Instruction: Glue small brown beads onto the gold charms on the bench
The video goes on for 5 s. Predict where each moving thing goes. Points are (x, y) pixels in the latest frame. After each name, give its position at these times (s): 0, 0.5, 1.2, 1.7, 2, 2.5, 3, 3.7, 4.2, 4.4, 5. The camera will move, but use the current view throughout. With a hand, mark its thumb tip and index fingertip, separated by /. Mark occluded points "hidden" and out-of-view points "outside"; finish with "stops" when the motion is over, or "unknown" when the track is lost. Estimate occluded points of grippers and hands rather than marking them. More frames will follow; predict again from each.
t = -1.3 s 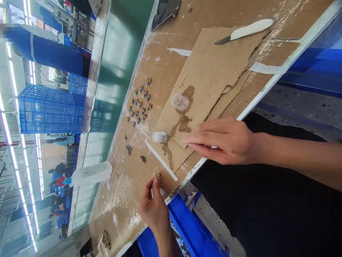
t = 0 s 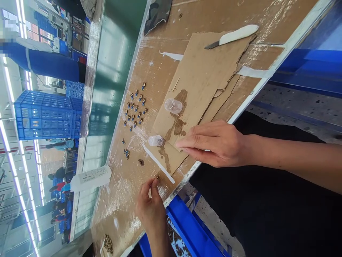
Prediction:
gold and blue charm: (157, 178) (160, 187) (181, 217) (186, 213) (183, 209) (185, 202) (183, 203) (172, 202) (169, 204) (170, 203) (174, 213)
left hand: (155, 181)/(155, 180) (159, 195)/(157, 193) unknown
right hand: (186, 149)/(181, 148) (178, 183)/(172, 182) (187, 218)/(182, 213) (191, 215)/(187, 211) (190, 212)/(185, 207) (189, 211)/(186, 208) (187, 206)/(184, 204) (175, 201)/(173, 197) (176, 222)/(171, 219) (177, 223)/(171, 220) (177, 220)/(172, 219)

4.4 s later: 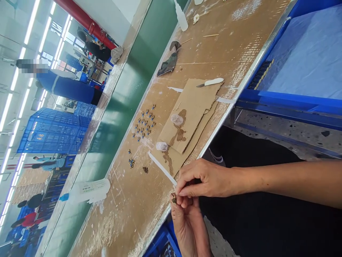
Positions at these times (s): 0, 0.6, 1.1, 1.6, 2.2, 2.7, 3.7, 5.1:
gold and blue charm: (174, 198) (178, 198) (182, 203) (183, 202) (184, 198) (183, 199) (177, 192) (185, 209)
left hand: (173, 203)/(172, 194) (177, 204)/(174, 200) (185, 210)/(180, 211) (186, 211)/(184, 205) (188, 208)/(184, 205) (188, 211)/(186, 208) (179, 201)/(178, 201) (189, 206)/(184, 211)
right hand: (182, 198)/(177, 200) (181, 196)/(177, 199) (183, 199)/(180, 200) (186, 199)/(184, 200) (185, 196)/(184, 197) (185, 197)/(184, 199) (178, 193)/(180, 193) (187, 208)/(181, 209)

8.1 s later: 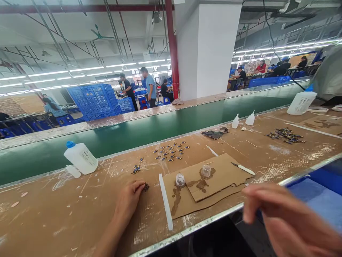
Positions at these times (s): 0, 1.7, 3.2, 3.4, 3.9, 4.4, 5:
left hand: (144, 184)/(147, 186) (154, 225)/(157, 215) (154, 222)/(156, 212) (154, 224)/(157, 213) (152, 223)/(155, 212) (148, 192)/(148, 195) (147, 194)/(146, 200)
right hand: (264, 229)/(253, 205) (208, 200)/(201, 193) (207, 200)/(200, 193) (208, 200)/(200, 194) (207, 201)/(200, 195) (209, 200)/(202, 194) (209, 200)/(202, 193)

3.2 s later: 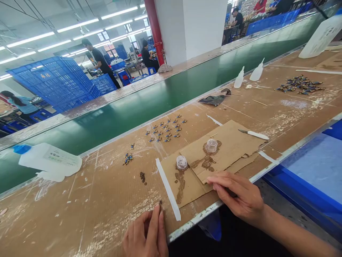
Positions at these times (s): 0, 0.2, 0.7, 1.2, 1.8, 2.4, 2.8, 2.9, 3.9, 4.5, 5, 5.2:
left hand: (157, 215)/(157, 206) (158, 218)/(159, 207) (155, 217)/(156, 206) (144, 186)/(145, 186) (142, 189)/(144, 193) (154, 213)/(154, 219) (151, 223)/(152, 219) (150, 224)/(153, 218) (148, 220)/(149, 213) (142, 182)/(145, 184) (143, 208)/(142, 210) (147, 224)/(147, 229)

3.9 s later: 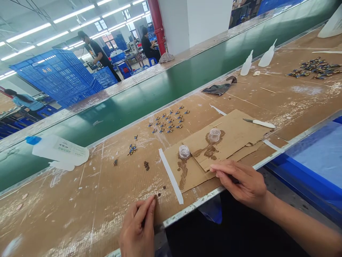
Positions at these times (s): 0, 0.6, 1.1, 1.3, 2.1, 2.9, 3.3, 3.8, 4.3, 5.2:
left hand: (152, 202)/(154, 197) (146, 170)/(148, 172) (147, 192)/(147, 195) (152, 205)/(151, 210) (148, 218)/(152, 212) (143, 180)/(146, 181) (145, 171)/(147, 173) (142, 194)/(143, 196) (143, 213)/(143, 217) (141, 223)/(145, 216)

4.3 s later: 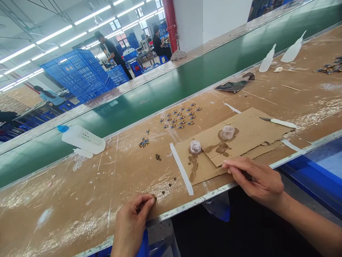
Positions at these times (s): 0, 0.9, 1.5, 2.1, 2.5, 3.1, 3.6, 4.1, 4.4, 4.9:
thin wooden toothpick: (211, 160) (210, 161) (212, 160) (213, 156) (218, 155) (238, 151) hidden hidden hidden hidden
gold and blue charm: hidden hidden hidden (139, 145) (132, 150) (176, 138) (221, 126) (233, 119) (233, 121) (236, 121)
left hand: (155, 199)/(155, 203) (153, 207)/(156, 202) (137, 158)/(137, 166) (140, 145)/(138, 145) (135, 150)/(131, 151) unknown
right hand: (233, 168)/(225, 163) (231, 167)/(223, 163) (234, 168)/(228, 163) (236, 167)/(230, 161) (238, 168)/(234, 161) (262, 163)/(261, 155) (291, 123)/(281, 118) (291, 122)/(279, 119) stops

